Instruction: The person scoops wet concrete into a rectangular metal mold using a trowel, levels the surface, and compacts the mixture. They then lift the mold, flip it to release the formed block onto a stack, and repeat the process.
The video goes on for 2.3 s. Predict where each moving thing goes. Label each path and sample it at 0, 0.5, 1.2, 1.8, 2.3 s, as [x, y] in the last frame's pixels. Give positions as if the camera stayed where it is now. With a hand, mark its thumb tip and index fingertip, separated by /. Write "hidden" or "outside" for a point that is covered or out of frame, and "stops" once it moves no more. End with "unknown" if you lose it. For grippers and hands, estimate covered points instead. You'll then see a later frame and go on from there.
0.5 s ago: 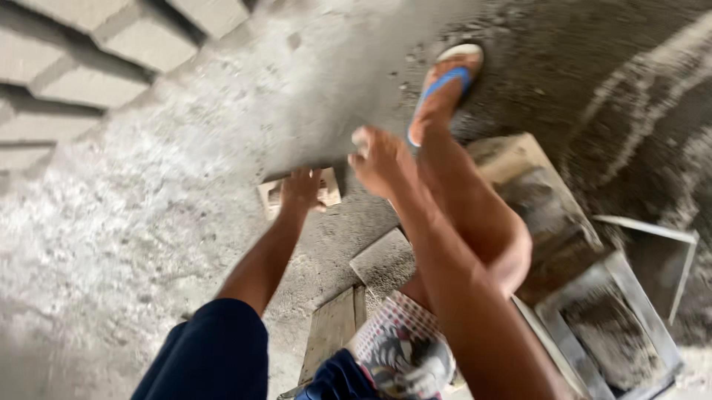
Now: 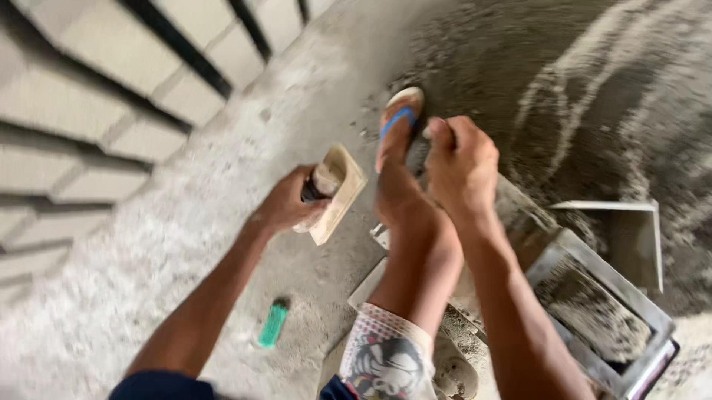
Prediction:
wooden press plate with block handle: [333, 192] [702, 325] [641, 330] [623, 330] [600, 311]
metal pipe: hidden [646, 389] [647, 398] outside outside
left hand: [332, 213]/[325, 182] outside/[711, 311] [660, 389]/[660, 342] [596, 350]/[618, 278] [546, 324]/[586, 273]
right hand: [437, 139]/[438, 139] [693, 377]/[691, 366] [674, 398]/[664, 396] outside outside/[680, 388]

